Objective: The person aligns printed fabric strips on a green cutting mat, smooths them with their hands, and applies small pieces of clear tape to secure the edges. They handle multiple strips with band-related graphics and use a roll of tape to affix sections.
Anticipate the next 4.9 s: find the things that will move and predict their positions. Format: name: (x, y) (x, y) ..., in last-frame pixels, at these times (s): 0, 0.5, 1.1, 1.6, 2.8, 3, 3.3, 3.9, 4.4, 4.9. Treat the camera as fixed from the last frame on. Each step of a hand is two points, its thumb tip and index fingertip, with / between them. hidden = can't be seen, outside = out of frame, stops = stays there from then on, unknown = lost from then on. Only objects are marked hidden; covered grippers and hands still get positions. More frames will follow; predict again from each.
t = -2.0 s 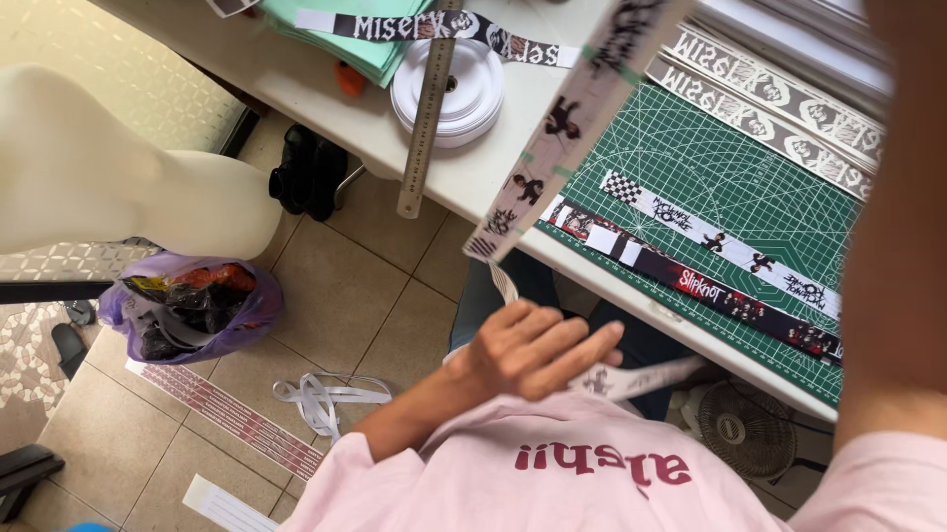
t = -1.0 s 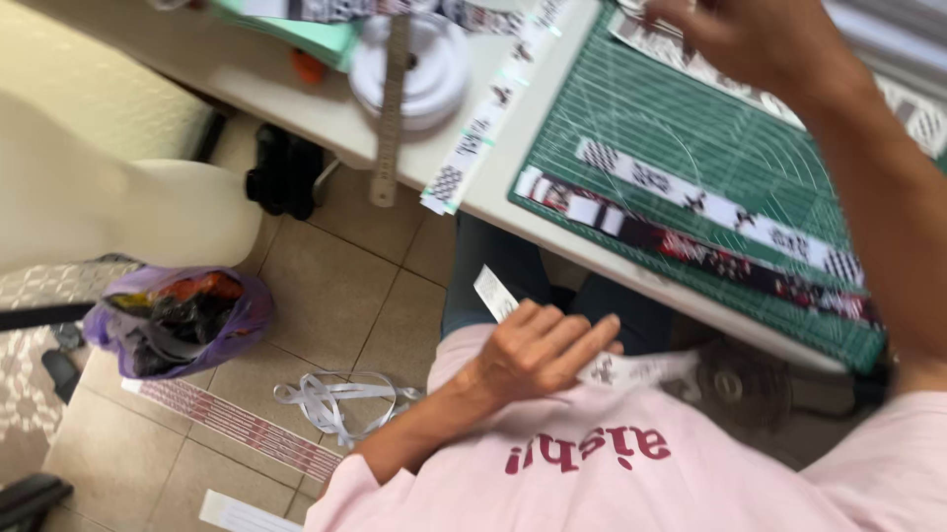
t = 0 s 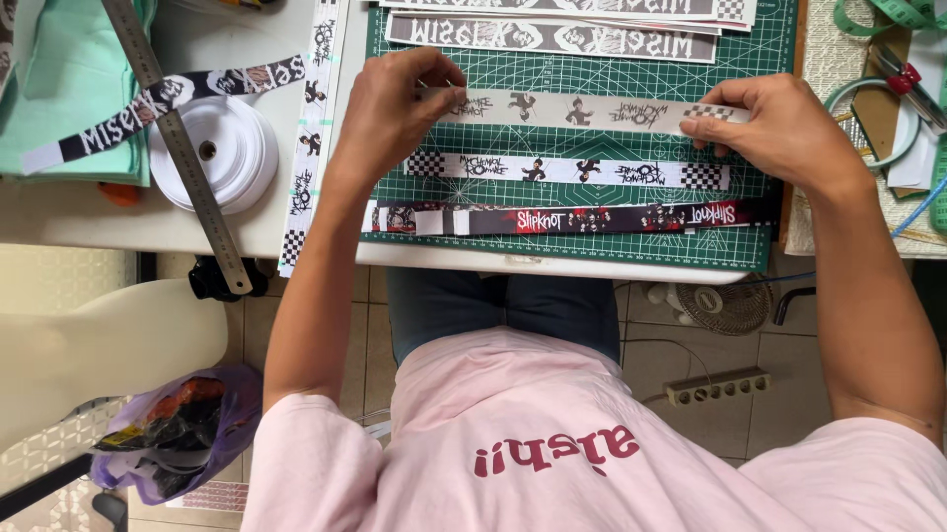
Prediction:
white printed fabric strip with checkered ends: (559, 171) (559, 171) (559, 171) (561, 170) (558, 128) (551, 118) (548, 113) (543, 117) (544, 119) (535, 118)
left hand: (465, 95)/(465, 82) (440, 104)/(424, 83) (378, 148)/(377, 130) (407, 157)/(403, 145) (394, 106)/(390, 99) (398, 102)/(389, 98) (399, 98)/(392, 91) (404, 97)/(401, 92) (410, 105)/(399, 90) (517, 193)/(479, 126)
right hand: (684, 130)/(690, 127) (727, 123)/(751, 93) (733, 184)/(748, 177) (714, 183)/(728, 171) (735, 141)/(743, 136) (718, 122)/(728, 110) (708, 120)/(713, 105) (688, 132)/(690, 121) (696, 138)/(701, 128) (696, 177)/(692, 160)

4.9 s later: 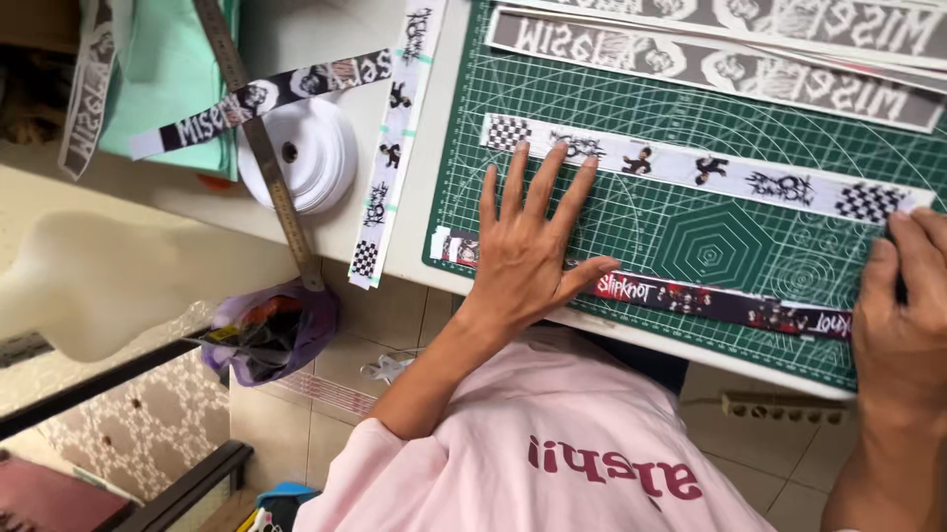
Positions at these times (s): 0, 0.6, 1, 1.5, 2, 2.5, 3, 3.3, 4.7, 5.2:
left hand: (620, 263)/(588, 163) (602, 251)/(563, 163) (606, 251)/(565, 162) (605, 254)/(559, 159) (714, 336)/(717, 220) (766, 343)/(771, 226) (764, 344)/(765, 222) (763, 341)/(763, 223) (764, 341)/(759, 221) (775, 330)/(773, 215)
right hand: (892, 263)/(896, 237) (896, 276)/(897, 246) (885, 278)/(886, 249) (868, 268)/(873, 237) (861, 260)/(880, 236) (845, 255)/(858, 238) (839, 257)/(853, 237) (839, 259)/(853, 240) (837, 259)/(852, 239) (861, 281)/(869, 253)

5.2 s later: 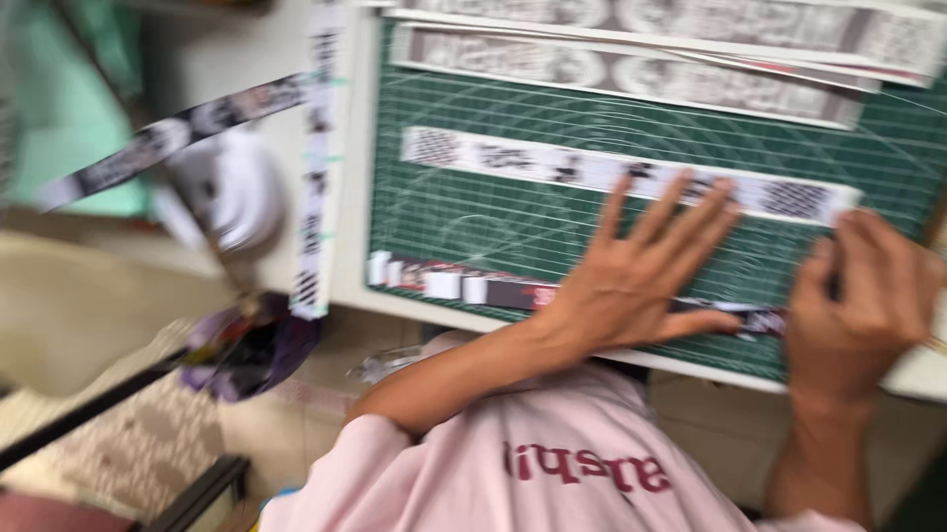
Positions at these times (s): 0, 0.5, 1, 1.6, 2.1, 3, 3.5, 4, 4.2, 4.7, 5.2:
left hand: (735, 328)/(732, 203) (739, 333)/(740, 203) (742, 335)/(742, 203) (730, 334)/(723, 211) (726, 331)/(718, 209) (726, 335)/(720, 211) (730, 315)/(727, 207) (528, 248)/(486, 156) (465, 231)/(429, 151) (459, 228)/(426, 149) (454, 230)/(426, 150)
right hand: (832, 263)/(839, 234) (853, 265)/(855, 238) (857, 269)/(859, 241) (819, 251)/(832, 230) (810, 244)/(825, 224) (786, 248)/(796, 222) (803, 242)/(805, 223) (840, 257)/(837, 231) (843, 260)/(842, 235) (850, 259)/(844, 232) (845, 256)/(839, 226)

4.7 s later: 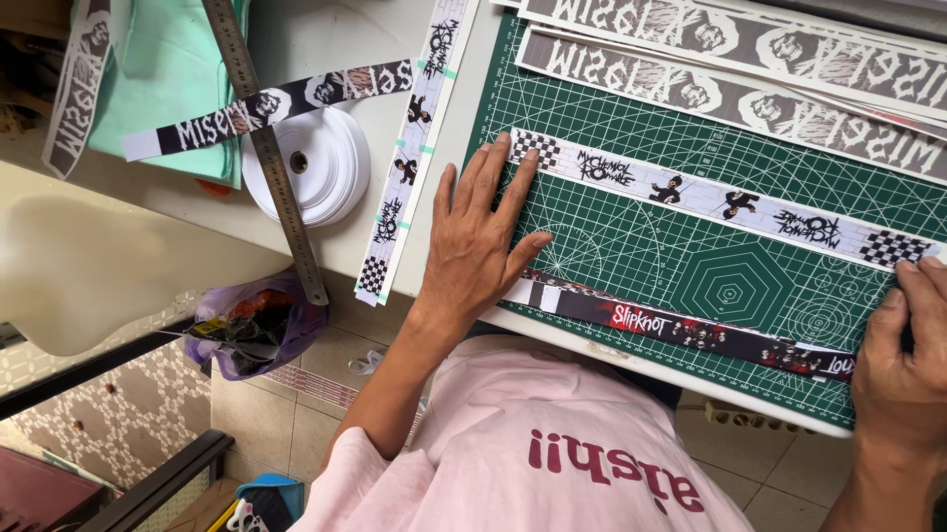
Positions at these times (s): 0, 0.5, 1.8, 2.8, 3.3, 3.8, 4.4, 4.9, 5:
right hand: (910, 316)/(906, 291) (909, 313)/(908, 285) (877, 301)/(885, 275) (906, 314)/(905, 291) (907, 315)/(903, 284) (898, 295)/(897, 275) (890, 300)/(933, 274) (899, 298)/(922, 273) (903, 300)/(922, 275)

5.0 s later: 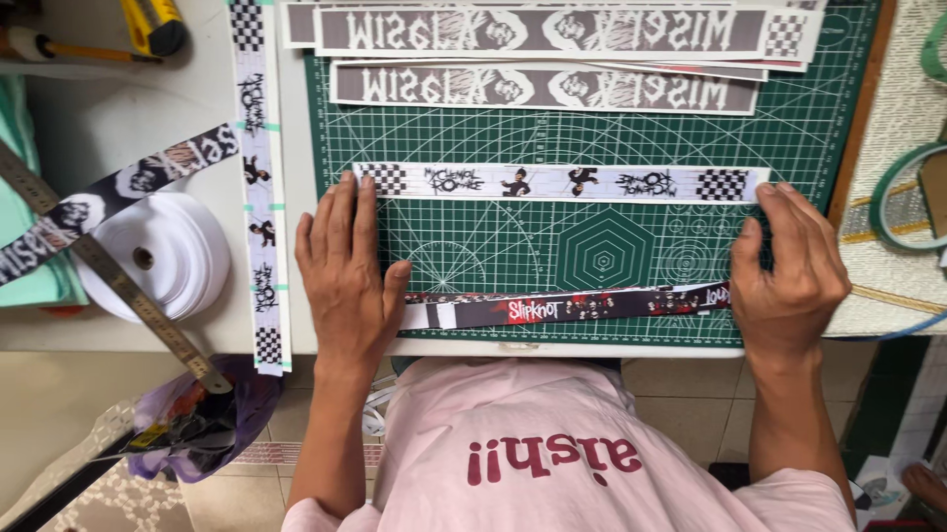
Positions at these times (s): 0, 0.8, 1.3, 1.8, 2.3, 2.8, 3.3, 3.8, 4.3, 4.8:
left hand: (411, 257)/(365, 181) (420, 262)/(372, 184) (419, 263)/(373, 187) (416, 262)/(371, 186) (393, 268)/(359, 193) (397, 270)/(364, 195) (425, 261)/(379, 190) stops
right hand: (759, 219)/(765, 193) (794, 239)/(789, 210) (795, 230)/(791, 205) (786, 223)/(785, 198) (750, 220)/(749, 197) (743, 220)/(741, 199) (781, 227)/(775, 196) (789, 230)/(783, 207) (794, 238)/(784, 214) (776, 231)/(771, 205)

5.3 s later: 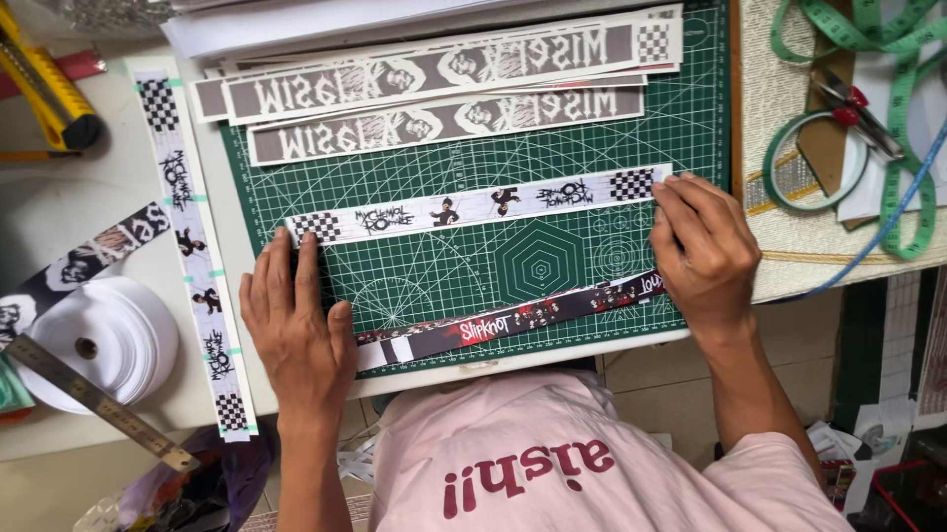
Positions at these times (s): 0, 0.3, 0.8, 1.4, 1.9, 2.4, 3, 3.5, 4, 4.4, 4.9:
left hand: (344, 295)/(310, 236) (341, 287)/(306, 232) (322, 271)/(307, 231) (306, 262)/(303, 246) (313, 262)/(297, 238) (498, 258)/(487, 208) (523, 266)/(495, 206) (523, 265)/(496, 207) (525, 270)/(494, 210) stops
right hand: (665, 203)/(660, 184) (673, 201)/(668, 181) (699, 206)/(680, 185) (690, 194)/(684, 193) (709, 203)/(696, 190) (571, 237)/(565, 215) (561, 235)/(557, 209) (565, 234)/(564, 208) (564, 234)/(564, 208) (616, 216)/(615, 191) (674, 199)/(670, 180)

